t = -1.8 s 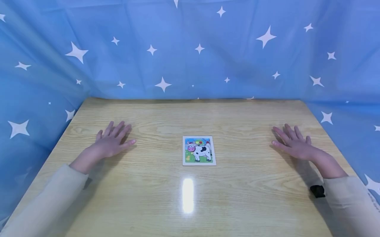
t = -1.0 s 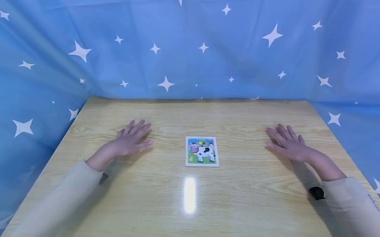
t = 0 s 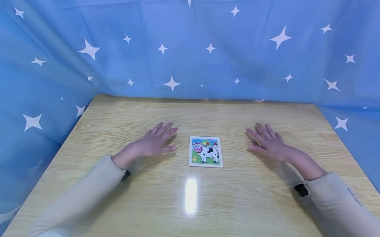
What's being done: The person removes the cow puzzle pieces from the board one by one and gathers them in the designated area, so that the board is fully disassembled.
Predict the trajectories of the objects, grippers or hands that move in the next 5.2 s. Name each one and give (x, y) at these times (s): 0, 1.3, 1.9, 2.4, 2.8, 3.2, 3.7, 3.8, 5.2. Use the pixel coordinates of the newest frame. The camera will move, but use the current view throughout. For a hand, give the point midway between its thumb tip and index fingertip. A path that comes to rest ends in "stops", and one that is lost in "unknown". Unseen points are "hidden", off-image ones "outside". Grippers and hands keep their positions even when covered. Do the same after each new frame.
left hand: (180, 138) (196, 144) stops
right hand: (252, 138) (226, 145) (216, 146) (209, 146) (204, 147) (201, 148) (202, 148) (202, 148) (199, 149)

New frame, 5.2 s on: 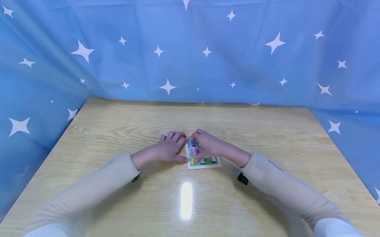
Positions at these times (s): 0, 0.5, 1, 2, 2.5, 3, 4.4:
blue puzzle piece with cow's horns: (193, 145) (193, 145) (194, 144) (196, 144) (205, 145) (213, 144) (236, 143)
right hand: (196, 153) (197, 153) (197, 153) (200, 143) (212, 143) (221, 141) (242, 140)

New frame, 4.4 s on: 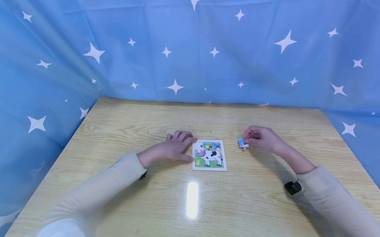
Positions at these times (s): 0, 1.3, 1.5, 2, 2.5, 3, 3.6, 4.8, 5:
right hand: (250, 141) (252, 142) (249, 141) (237, 143) (229, 143) (222, 145) (214, 147) (208, 149) (207, 149)

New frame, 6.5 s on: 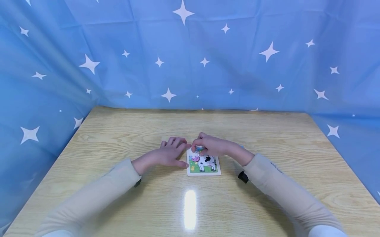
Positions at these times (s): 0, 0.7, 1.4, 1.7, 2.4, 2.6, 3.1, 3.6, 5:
puzzle piece with yellow sun: (200, 149) (201, 150) (201, 151) (202, 152) (205, 151) (208, 151) (214, 150) (226, 147) (246, 147)
right hand: (202, 154) (202, 154) (203, 156) (204, 155) (209, 153) (212, 153) (219, 152) (229, 149) (250, 147)

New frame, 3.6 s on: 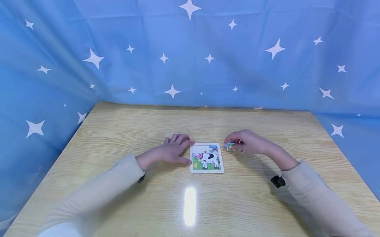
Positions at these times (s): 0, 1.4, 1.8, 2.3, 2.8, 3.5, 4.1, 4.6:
puzzle piece with yellow sun: (230, 145) (250, 146) (252, 146) (253, 146) (253, 146) (253, 148) stops
right hand: (233, 147) (253, 145) (256, 146) (256, 146) (256, 146) (255, 145) (245, 145) (237, 145)

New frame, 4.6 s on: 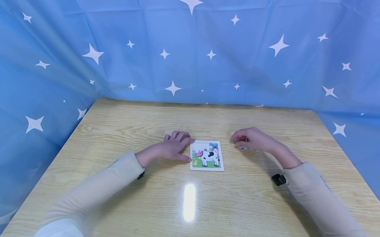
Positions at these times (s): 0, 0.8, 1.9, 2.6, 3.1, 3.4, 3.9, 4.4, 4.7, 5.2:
right hand: (238, 144) (227, 144) (218, 148) (217, 150) (217, 151) (217, 150) (217, 150) (218, 150) (218, 148) (218, 145)

